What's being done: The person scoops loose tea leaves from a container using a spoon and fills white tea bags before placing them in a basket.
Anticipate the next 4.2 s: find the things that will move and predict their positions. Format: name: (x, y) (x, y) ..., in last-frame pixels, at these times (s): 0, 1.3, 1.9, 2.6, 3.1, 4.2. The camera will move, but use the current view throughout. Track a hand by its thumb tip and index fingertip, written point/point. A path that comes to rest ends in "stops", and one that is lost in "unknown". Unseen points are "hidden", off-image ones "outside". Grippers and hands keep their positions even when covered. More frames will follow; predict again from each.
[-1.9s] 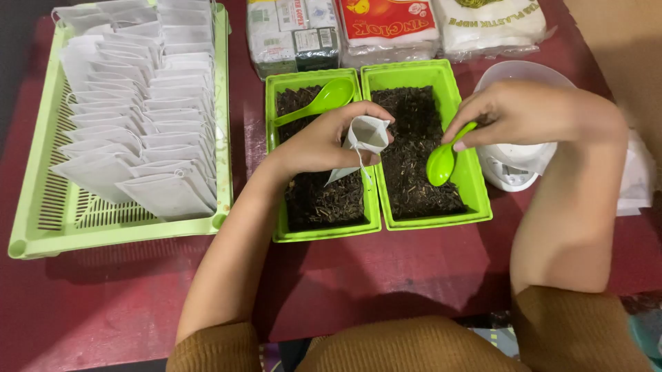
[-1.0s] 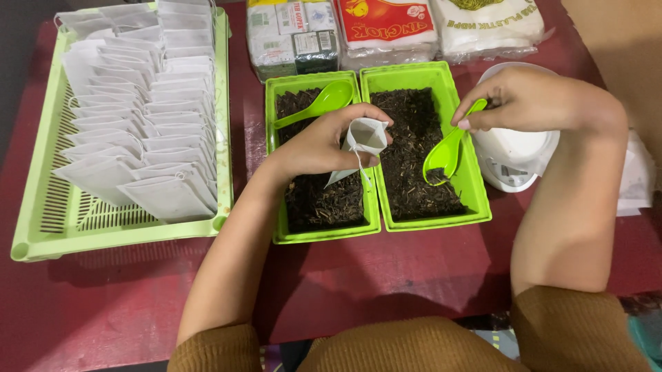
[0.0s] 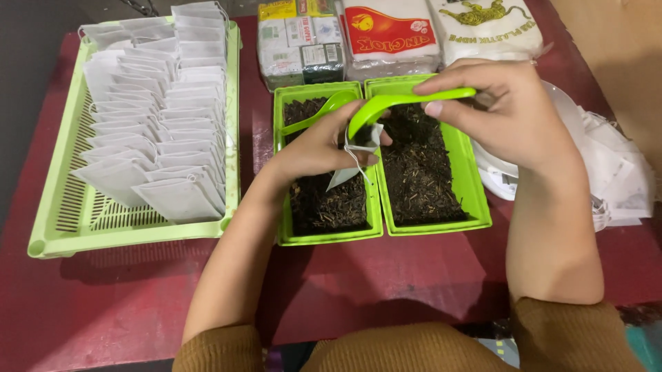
white drawstring tea bag: (357, 155) (396, 117) (463, 85) (492, 52) (496, 61) (514, 48)
left hand: (375, 161)/(389, 115) (393, 146)/(376, 73) (459, 121)/(463, 80) (483, 78)/(485, 71) (487, 82)/(491, 58) (489, 88)/(495, 58)
right hand: (427, 107)/(419, 91) (399, 129)/(383, 106) (465, 122)/(462, 90) (499, 95)/(489, 78) (498, 85)/(490, 69) (500, 65)/(504, 48)

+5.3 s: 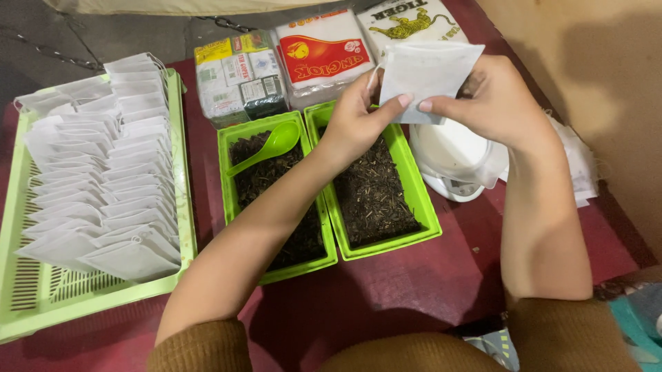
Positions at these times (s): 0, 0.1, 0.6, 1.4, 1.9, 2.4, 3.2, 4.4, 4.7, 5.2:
white drawstring tea bag: (424, 82) (427, 80) (450, 77) (480, 88) (478, 91) (465, 113) (457, 113) (455, 115) (457, 116) (463, 111)
left hand: (410, 100)/(408, 73) (412, 104)/(408, 75) (432, 104)/(425, 79) (449, 122)/(453, 87) (458, 106)/(459, 85) (447, 115)/(455, 89) (439, 104)/(451, 78) (440, 111)/(448, 92) (441, 109)/(458, 84) (463, 102)/(457, 104)
right hand: (421, 107)/(420, 75) (424, 105)/(423, 72) (453, 118)/(442, 80) (472, 123)/(463, 66) (479, 119)/(466, 85) (481, 119)/(475, 111) (491, 94)/(487, 77) (474, 96)/(468, 85) (475, 96)/(470, 90) (478, 109)/(466, 97)

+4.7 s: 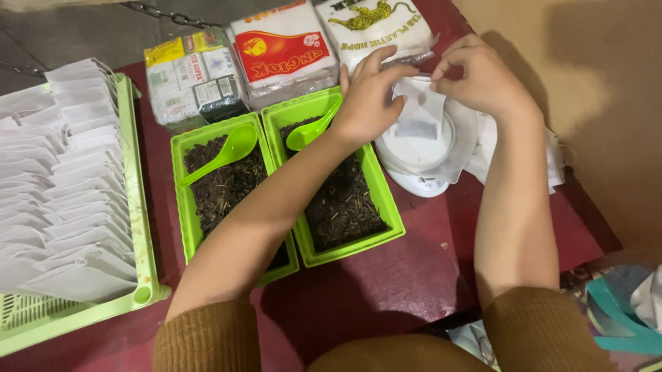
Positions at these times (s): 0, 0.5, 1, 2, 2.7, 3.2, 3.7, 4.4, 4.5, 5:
white drawstring tea bag: (420, 107) (418, 105) (355, 144) (263, 203) (273, 214) (275, 220) (274, 219) (279, 217) (276, 216) (275, 205)
left hand: (403, 102)/(417, 75) (417, 95)/(412, 97) (358, 138)/(351, 131) (250, 204)/(248, 201) (262, 216)/(255, 210) (265, 221)/(266, 217) (265, 220)/(269, 215) (269, 219)/(276, 212) (268, 218)/(274, 213) (258, 203)/(253, 200)
right hand: (438, 85)/(431, 80) (434, 101)/(421, 89) (367, 133)/(371, 125) (269, 186)/(272, 183) (296, 205)/(294, 196) (298, 204)/(292, 198) (293, 211)/(288, 202) (292, 213)/(289, 205) (289, 212)/(288, 205) (291, 199)/(289, 189)

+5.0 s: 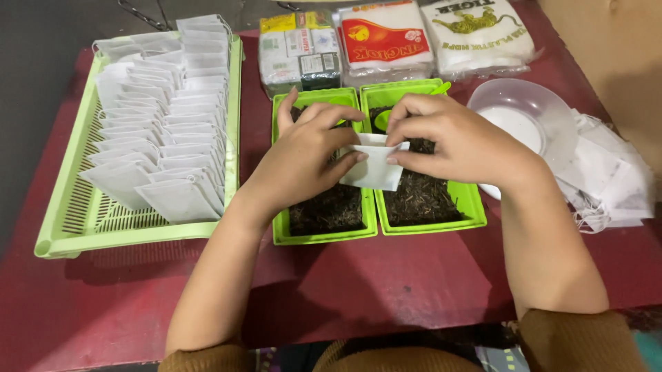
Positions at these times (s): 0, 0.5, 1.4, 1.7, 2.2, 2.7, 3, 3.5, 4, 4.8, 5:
white drawstring tea bag: (373, 163) (380, 147) (372, 139) (372, 135) (351, 138) (151, 180) (75, 198) (103, 198) (112, 197) (114, 187) (114, 187)
left hand: (360, 157)/(353, 155) (364, 140)/(360, 134) (364, 141)/(359, 133) (358, 134)/(346, 120) (338, 139)/(331, 127) (134, 163)/(131, 158) (43, 183)/(46, 179) (66, 201)/(74, 194) (78, 192)/(84, 180) (354, 124)/(360, 103) (470, 131)/(474, 119)
right hand: (392, 160)/(390, 151) (402, 135)/(402, 124) (397, 130)/(385, 128) (401, 134)/(393, 129) (387, 137)/(374, 127) (173, 164)/(178, 164) (87, 174)/(87, 174) (124, 181)/(122, 181) (129, 179)/(126, 179) (450, 79)/(420, 66) (581, 91)/(567, 85)

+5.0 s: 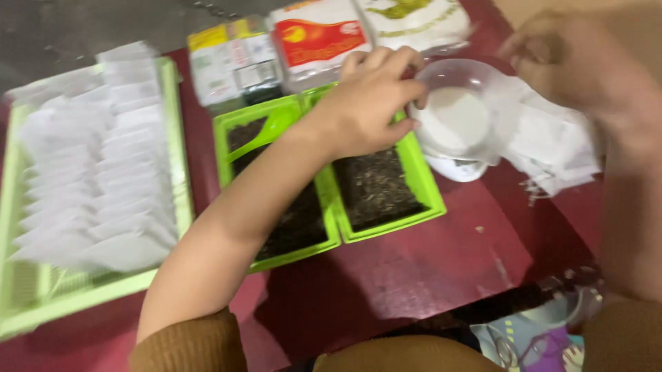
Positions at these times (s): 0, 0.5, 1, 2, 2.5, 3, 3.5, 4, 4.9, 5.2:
white drawstring tea bag: hidden hidden (549, 115) (490, 89) (391, 117) (337, 165) (326, 158) (332, 143) (335, 148) (323, 129)
left hand: (413, 125)/(416, 112) (523, 125)/(521, 116) (524, 126)/(529, 110) (497, 57)/(498, 55) (385, 88)/(367, 86) (311, 160)/(325, 139) (308, 162)/(298, 166) (326, 149)/(310, 141) (327, 149)/(315, 140) (318, 152)/(313, 72)
right hand: (515, 63)/(502, 59) (542, 147)/(543, 119) (554, 118)/(551, 109) (509, 71)/(510, 37) (407, 94)/(412, 75) (341, 146)/(338, 139) (342, 158)/(345, 155) (343, 145)/(354, 143) (359, 146)/(350, 137) (359, 132)/(363, 131)

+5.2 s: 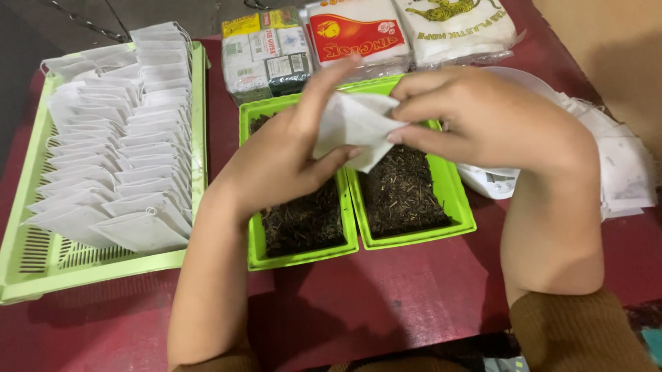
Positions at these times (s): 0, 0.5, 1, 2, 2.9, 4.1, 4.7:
white drawstring tea bag: (358, 128) (357, 126) (356, 143) (374, 157) (369, 169) (374, 144) (368, 149)
left hand: (349, 153)/(357, 64) (352, 147)/(357, 60) (358, 147)/(384, 99) (355, 156)/(345, 154) (356, 160)/(349, 152) (347, 147)/(348, 135) (351, 144)/(349, 139)
right hand: (397, 136)/(400, 136) (397, 135)/(400, 133) (386, 154)/(387, 149) (399, 159)/(398, 158) (395, 164)/(395, 158) (401, 145)/(394, 140) (394, 147)/(385, 147)

